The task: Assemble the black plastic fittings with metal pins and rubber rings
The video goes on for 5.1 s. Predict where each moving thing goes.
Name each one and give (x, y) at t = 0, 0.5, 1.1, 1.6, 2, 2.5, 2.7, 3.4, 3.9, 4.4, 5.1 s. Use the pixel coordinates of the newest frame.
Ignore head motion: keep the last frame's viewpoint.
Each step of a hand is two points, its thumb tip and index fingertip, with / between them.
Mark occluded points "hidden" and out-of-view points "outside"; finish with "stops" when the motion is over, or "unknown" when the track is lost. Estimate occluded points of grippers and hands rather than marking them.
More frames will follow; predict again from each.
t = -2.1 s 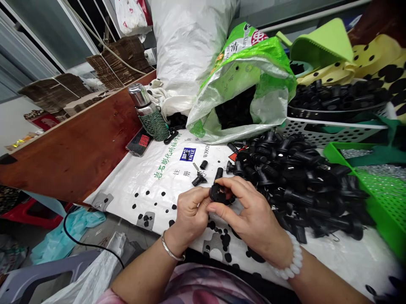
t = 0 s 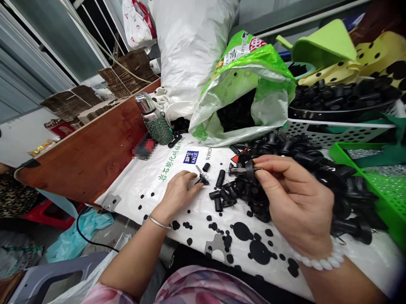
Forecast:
round black cap with metal pin: (250, 171) (265, 166) (221, 189) (216, 192) (219, 192) (220, 193) (220, 195) (219, 201) (218, 199) (210, 201) (209, 203)
left hand: (202, 183)/(200, 176) (207, 184)/(207, 178) (217, 192)/(224, 192) (212, 193)/(219, 195) (215, 191)/(225, 193) (221, 198)/(222, 205) (222, 201)/(221, 209) (219, 207)/(228, 210) (216, 206)/(225, 209) (209, 204)/(215, 209) (207, 206)/(215, 210)
right hand: (259, 171)/(256, 169) (271, 164)/(269, 157) (231, 194)/(225, 186) (219, 200)/(217, 187) (221, 202)/(219, 179) (218, 201)/(219, 180) (217, 202)/(217, 186) (215, 212)/(215, 191) (213, 211)/(215, 187) (205, 213)/(206, 189) (207, 214)/(207, 195)

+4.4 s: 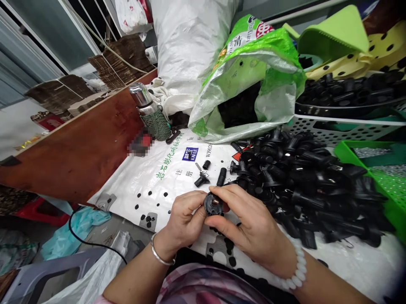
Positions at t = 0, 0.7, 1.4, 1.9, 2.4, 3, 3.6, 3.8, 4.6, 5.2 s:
round black cap with metal pin: (214, 204) (208, 205) (262, 171) (276, 170) (306, 167) (349, 170) (330, 171) (335, 168) (326, 167) hidden
black plastic sleeve fitting: (207, 165) (207, 165) (207, 165) (207, 165) (207, 165) (207, 165) (207, 165) (208, 162) (192, 187) (193, 198)
left hand: (212, 207)/(219, 212) (210, 208)/(217, 212) (195, 197)/(199, 185) unknown
right hand: (209, 218)/(209, 191) (211, 219)/(211, 197) (270, 168)/(264, 163) (285, 160)/(282, 159) (309, 158)/(305, 155) (329, 161)/(316, 155) (315, 162)/(305, 155) (320, 161)/(306, 155) (321, 156)/(315, 151) (405, 202)/outside

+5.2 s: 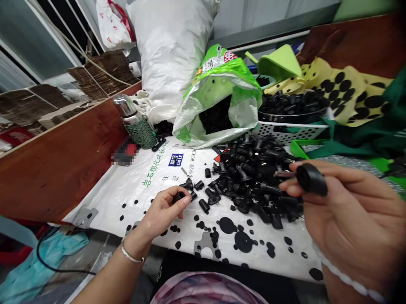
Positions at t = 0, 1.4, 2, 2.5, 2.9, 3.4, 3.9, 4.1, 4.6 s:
round black cap with metal pin: (311, 180) (241, 257) (186, 233) (167, 212) (163, 205) stops
black plastic sleeve fitting: (179, 198) (160, 204) (160, 184) (160, 170) (147, 200) (158, 214) (167, 219) (169, 218) (179, 214)
left hand: (192, 197)/(190, 198) (170, 197)/(171, 197) (178, 161)/(176, 160) (164, 172)/(167, 173) (157, 197)/(159, 196) (168, 212)/(170, 211) (173, 224)/(180, 193) (174, 227)/(180, 191) (174, 211)/(178, 207)
right hand: (314, 175)/(314, 171) (246, 266)/(237, 254) (195, 234)/(187, 232) (170, 219)/(169, 217) (171, 214)/(166, 205) (175, 209)/(168, 207) (173, 220)/(161, 218) (178, 217)/(168, 216) (194, 220)/(182, 216)

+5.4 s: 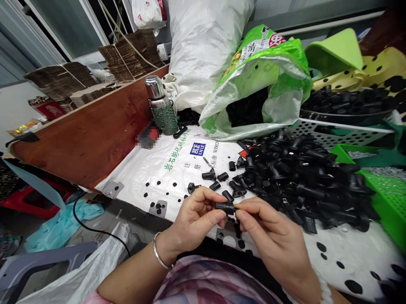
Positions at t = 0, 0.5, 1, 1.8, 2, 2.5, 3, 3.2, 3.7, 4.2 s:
round black cap with metal pin: (192, 188) (192, 188) (192, 188) (186, 187) (187, 188) (190, 194) (199, 210) (203, 211) (212, 211) (212, 220)
black plastic sleeve fitting: (225, 208) (226, 218) (214, 222) (170, 219) (168, 218) (180, 217) (181, 226) (181, 227) (181, 216) (195, 228)
left hand: (225, 212)/(221, 203) (222, 206)/(219, 212) (216, 229)/(220, 221) (170, 225)/(176, 218) (168, 224)/(175, 217) (180, 224)/(187, 215) (174, 224)/(193, 228) (174, 223)/(192, 231) (176, 216)/(191, 221) (190, 228)/(205, 227)
right hand: (239, 213)/(235, 214) (241, 225)/(231, 219) (226, 220)/(216, 216) (187, 189)/(189, 193) (190, 187)/(191, 194) (192, 192)/(189, 189) (203, 208)/(197, 209) (208, 210)/(200, 210) (216, 210)/(211, 210) (219, 229)/(209, 212)

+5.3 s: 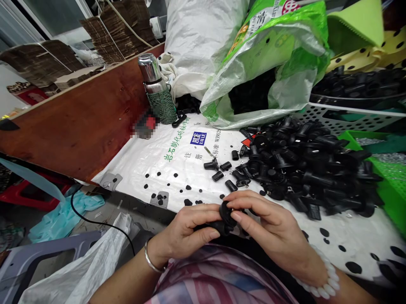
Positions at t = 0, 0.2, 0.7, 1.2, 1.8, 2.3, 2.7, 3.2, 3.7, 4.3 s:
round black cap with metal pin: (228, 215) (246, 203) (243, 221) (233, 228) (234, 229) (230, 228) (233, 219) (230, 215) (220, 213) (224, 197)
black plastic sleeve fitting: (219, 228) (219, 219) (220, 221) (220, 227) (222, 227) (221, 225) (223, 220) (223, 216) (214, 211) hidden
left hand: (218, 233)/(234, 220) (216, 223)/(228, 215) (213, 220)/(225, 215) (215, 222)/(228, 223) (217, 219)/(230, 224) (220, 221)/(229, 222) (220, 215)/(229, 217) (221, 208)/(222, 210) (209, 195)/(213, 180) (215, 195)/(221, 177)
right hand: (237, 212)/(230, 209) (253, 205)/(247, 200) (255, 222)/(246, 217) (245, 228)/(232, 222) (247, 232)/(236, 226) (242, 227)/(231, 223) (244, 232)/(232, 204) (237, 224)/(229, 206) (216, 227)/(213, 200) (219, 198)/(217, 205)

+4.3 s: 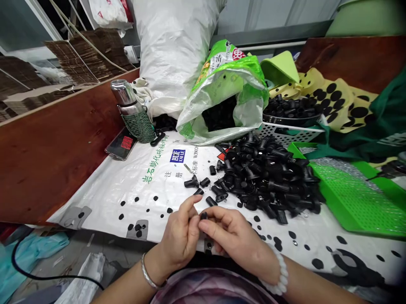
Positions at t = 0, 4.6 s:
round black cap with metal pin: (204, 218) (257, 72)
left hand: (195, 218)/(199, 197) (182, 184)/(186, 187)
right hand: (198, 221)/(198, 228) (253, 62)/(253, 61)

